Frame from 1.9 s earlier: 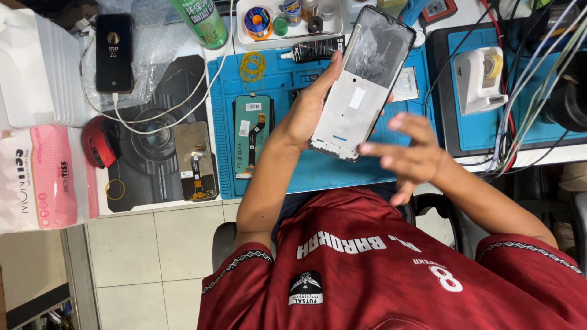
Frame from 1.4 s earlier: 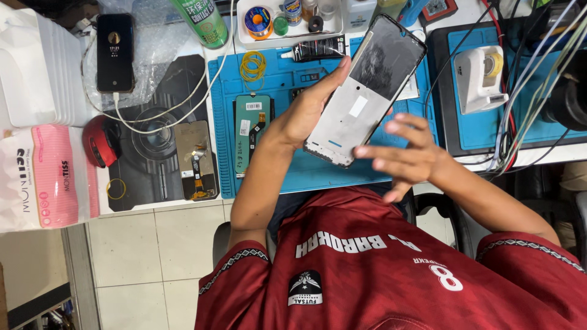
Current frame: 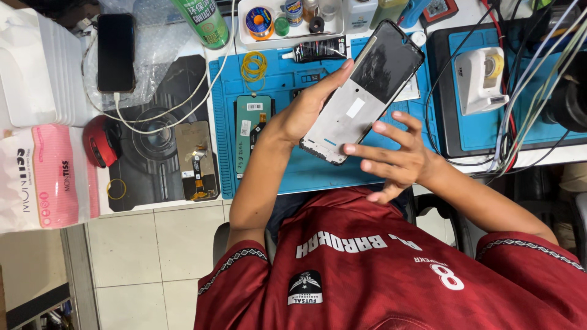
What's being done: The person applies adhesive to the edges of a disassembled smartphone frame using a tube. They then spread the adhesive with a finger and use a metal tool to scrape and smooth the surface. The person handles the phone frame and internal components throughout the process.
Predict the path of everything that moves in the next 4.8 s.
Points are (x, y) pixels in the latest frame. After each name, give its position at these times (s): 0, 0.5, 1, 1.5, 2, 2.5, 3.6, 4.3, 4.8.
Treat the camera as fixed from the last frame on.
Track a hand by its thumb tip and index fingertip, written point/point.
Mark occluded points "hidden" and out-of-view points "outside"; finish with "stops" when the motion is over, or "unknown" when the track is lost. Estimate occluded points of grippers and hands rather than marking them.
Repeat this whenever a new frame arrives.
smartphone frame with silver and black plate: (362, 93) (360, 96) (360, 97) (361, 106) (358, 107) (351, 107) (350, 112) (343, 117) (342, 125)
left hand: (341, 65)/(369, 71) (340, 67)/(372, 81) (338, 68)/(371, 83) (340, 78)/(373, 108) (336, 80)/(366, 97) (330, 80)/(361, 92) (329, 83)/(360, 97) (324, 91)/(354, 108) (323, 98)/(352, 118)
right hand: (369, 197)/(365, 156) (379, 197)/(376, 153) (387, 194)/(392, 147) (414, 191)/(429, 141) (408, 172)/(430, 122) (384, 201)/(383, 160) (387, 189)/(378, 140) (416, 162)/(419, 104) (439, 166)/(444, 101)

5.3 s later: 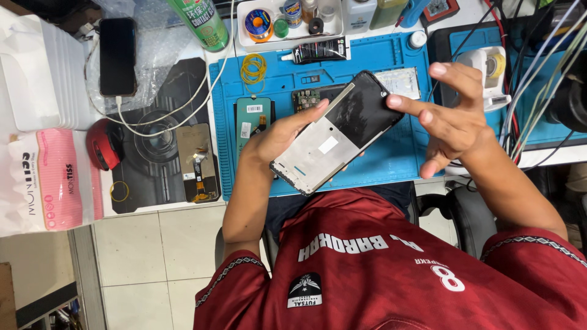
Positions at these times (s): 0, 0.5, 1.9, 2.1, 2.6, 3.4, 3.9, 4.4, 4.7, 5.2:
smartphone frame with silver and black plate: (338, 133) (336, 137) (334, 130) (336, 130) (334, 127) (335, 120) (338, 123) (341, 113) (343, 116) (343, 110)
left hand: (319, 104)/(342, 115) (320, 107)/(344, 118) (312, 99)/(342, 110) (317, 102)/(348, 119) (312, 99)/(343, 114) (308, 96)/(344, 99) (310, 103)/(342, 104) (314, 95)/(348, 95) (317, 98)/(354, 100) (310, 94)/(358, 98)
right hand: (419, 177)/(420, 108) (428, 190)/(434, 122) (431, 178)/(470, 107) (412, 175)/(439, 99) (429, 169)/(461, 92) (399, 162)/(413, 108) (393, 162)/(402, 111) (385, 162)/(394, 113) (417, 150)/(433, 86) (426, 136)/(445, 63)

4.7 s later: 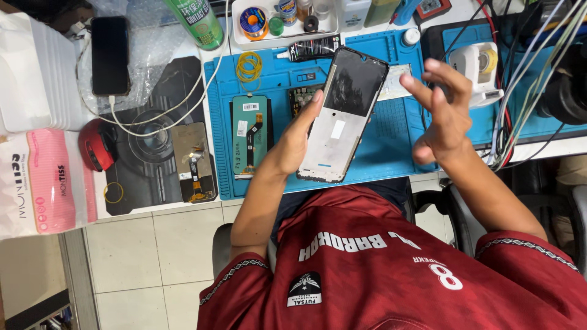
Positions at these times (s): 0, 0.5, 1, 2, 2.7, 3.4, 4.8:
smartphone frame with silver and black plate: (342, 115) (343, 108) (354, 113) (338, 106) (340, 108) (339, 107) (345, 141)
left hand: (317, 97)/(353, 99) (309, 93)/(358, 96) (320, 99)/(360, 91) (305, 100)/(345, 92) (306, 106)/(340, 91) (304, 104)/(342, 91) (306, 119)/(351, 120)
right hand: (417, 149)/(433, 85) (426, 135)/(446, 62) (406, 148)/(439, 63) (414, 185)/(428, 116) (404, 159)/(419, 91) (447, 132)/(446, 59) (472, 168)/(502, 62)

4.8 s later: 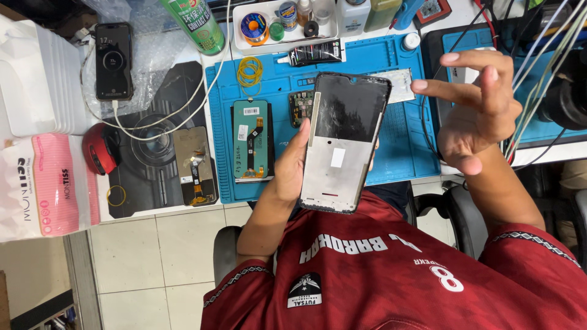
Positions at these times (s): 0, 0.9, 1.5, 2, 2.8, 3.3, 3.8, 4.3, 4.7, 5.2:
smartphone frame with silver and black plate: (343, 142) (348, 142) (349, 139) (344, 134) (338, 125) (330, 137) (336, 147) stops
left hand: (303, 122)/(348, 121) (310, 121)/(363, 123) (314, 129)/(359, 127) (308, 127)/(353, 119) (330, 150)/(313, 105) (339, 167)/(292, 112) (322, 168)/(294, 129) (337, 141)/(314, 104) (366, 114)/(345, 80) (431, 93)/(435, 55)
right hand: (467, 167)/(492, 62) (433, 160)/(457, 59) (442, 164)/(456, 72) (434, 165)/(437, 72) (360, 172)/(398, 82) (361, 172)/(392, 90) (373, 168)/(382, 95) (380, 103)/(385, 92) (365, 98)/(361, 99) (445, 115)/(436, 74)

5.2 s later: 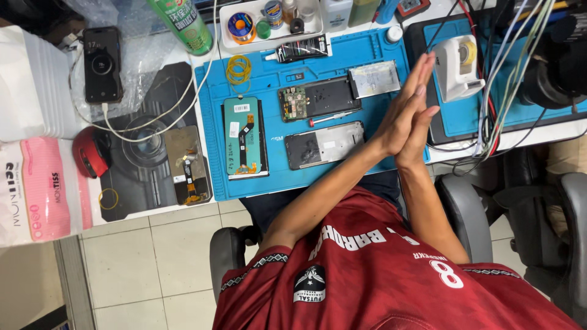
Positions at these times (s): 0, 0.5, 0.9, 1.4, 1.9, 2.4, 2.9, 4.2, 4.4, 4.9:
smartphone frame with silver and black plate: (325, 145) (325, 145) (325, 145) (325, 145) (325, 145) (372, 139) (355, 127) (354, 104) stops
left hand: (421, 87)/(424, 49) (387, 80)/(416, 59) (401, 110)/(437, 77) (332, 165)/(313, 110) (316, 166)/(290, 104) (326, 180)/(283, 113) (323, 175)/(272, 108) (327, 153)/(348, 120) (323, 155)/(309, 94) (323, 148)/(338, 112)
right hand: (435, 107)/(426, 67) (440, 96)/(410, 67) (448, 97)/(439, 54) (425, 90)/(446, 79) (395, 109)/(402, 81) (512, 127)/(446, 104) (455, 114)/(418, 84) (407, 83)/(405, 60) (391, 89)/(405, 59) (387, 94)/(404, 62)

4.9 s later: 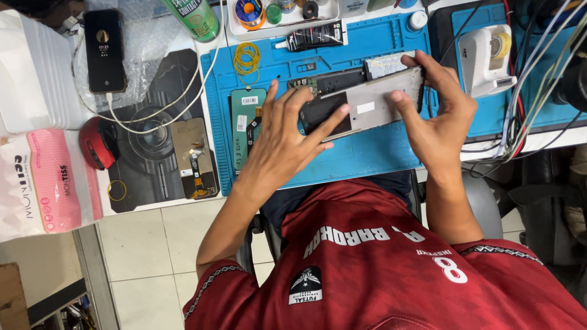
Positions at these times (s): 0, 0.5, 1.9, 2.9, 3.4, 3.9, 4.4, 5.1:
smartphone frame with silver and black plate: (362, 105) (362, 105) (318, 115) (346, 111) (347, 116) (338, 106) stops
slim silver metal scraping tool: hidden hidden hidden hidden hidden hidden outside (412, 89)
left hand: (330, 146)/(346, 110) (332, 146)/(302, 86) (262, 99)/(310, 64) (346, 119)/(345, 76) (348, 115)/(345, 77) (303, 83)/(345, 64) (304, 78)/(351, 63) (337, 116)/(333, 70)
right hand: (399, 91)/(419, 57) (427, 76)/(421, 54) outside/(381, 2) (427, 71)/(430, 58) (428, 20)/(427, 21) unknown

